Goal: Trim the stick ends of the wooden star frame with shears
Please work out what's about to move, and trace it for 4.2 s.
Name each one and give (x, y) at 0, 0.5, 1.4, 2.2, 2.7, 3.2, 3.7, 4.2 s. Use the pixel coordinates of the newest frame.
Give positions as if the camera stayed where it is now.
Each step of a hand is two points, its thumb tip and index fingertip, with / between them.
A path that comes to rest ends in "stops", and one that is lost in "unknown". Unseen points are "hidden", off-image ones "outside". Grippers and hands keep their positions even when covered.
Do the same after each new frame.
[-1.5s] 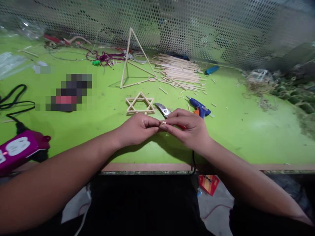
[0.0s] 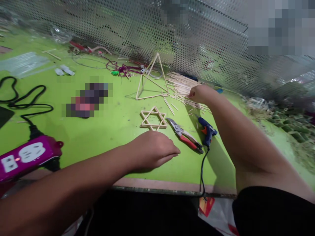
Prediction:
red-handled pruning shears: (183, 135) (183, 135) hidden (183, 134) (208, 112) (195, 129) (194, 131) (191, 134)
long wooden stick: hidden hidden (175, 131) (164, 124) (167, 127) (166, 127) (166, 126) (168, 124)
left hand: (176, 155)/(179, 155) (175, 152)/(176, 153) (181, 126)/(179, 126) (172, 116)/(169, 115) (177, 125)/(172, 123) (177, 126)/(172, 125) (175, 125)/(171, 126) (174, 125)/(170, 127)
right hand: (190, 98)/(191, 97) (189, 98)/(191, 97) (177, 137)/(175, 138) (190, 143)/(191, 142) (208, 126)/(203, 129) (198, 140)/(188, 135) (198, 143)/(195, 142) (193, 143)/(194, 143)

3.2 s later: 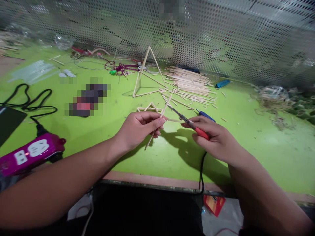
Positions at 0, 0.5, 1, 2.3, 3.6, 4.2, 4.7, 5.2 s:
red-handled pruning shears: (191, 124) (190, 126) (189, 129) (192, 127) (190, 127) (191, 129) (191, 130) (192, 126)
right hand: (195, 136)/(183, 131) (195, 138)/(191, 138) (191, 139)/(192, 139) (192, 136)/(200, 138) (194, 137)/(195, 127) (194, 140)/(197, 136) (192, 138)/(200, 143) (191, 135)/(196, 132)

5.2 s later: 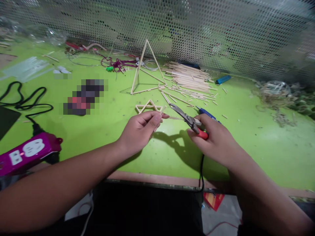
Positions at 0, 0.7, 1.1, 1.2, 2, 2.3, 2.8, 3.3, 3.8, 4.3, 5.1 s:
red-handled pruning shears: (192, 123) (197, 118) (196, 122) (195, 121) (197, 124) (197, 124) (190, 127) (189, 127) (192, 127) (194, 123) (193, 123)
long wooden stick: (159, 118) (159, 108) (160, 102) (161, 104) (170, 111) (171, 112) (165, 114) (164, 114) (166, 114) (159, 116) (157, 121)
left hand: (163, 116)/(168, 121) (158, 116)/(167, 110) (163, 116)/(159, 109) (164, 117)/(164, 116) (169, 126)/(168, 123) (168, 126)/(167, 125) (165, 120)/(165, 128) (165, 119)/(167, 127) (165, 122)/(169, 125) (163, 118)/(166, 123) (159, 118)/(161, 117)
right hand: (191, 132)/(196, 130) (192, 129)/(195, 130) (192, 130)/(199, 131) (192, 130)/(201, 132) (193, 131)/(201, 132) (195, 132)/(203, 134) (190, 135)/(198, 139) (189, 135)/(197, 138) (191, 133)/(199, 138) (191, 127)/(201, 135) (188, 127)/(202, 136)

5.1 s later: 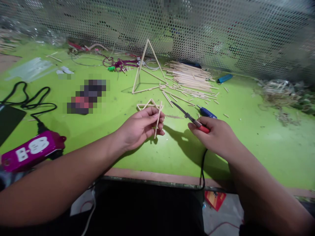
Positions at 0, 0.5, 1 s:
left hand: (160, 116)/(162, 116) (162, 116)/(160, 121) (166, 119)/(160, 124)
right hand: (189, 126)/(202, 134) (186, 129)/(198, 132) (185, 131)/(195, 133)

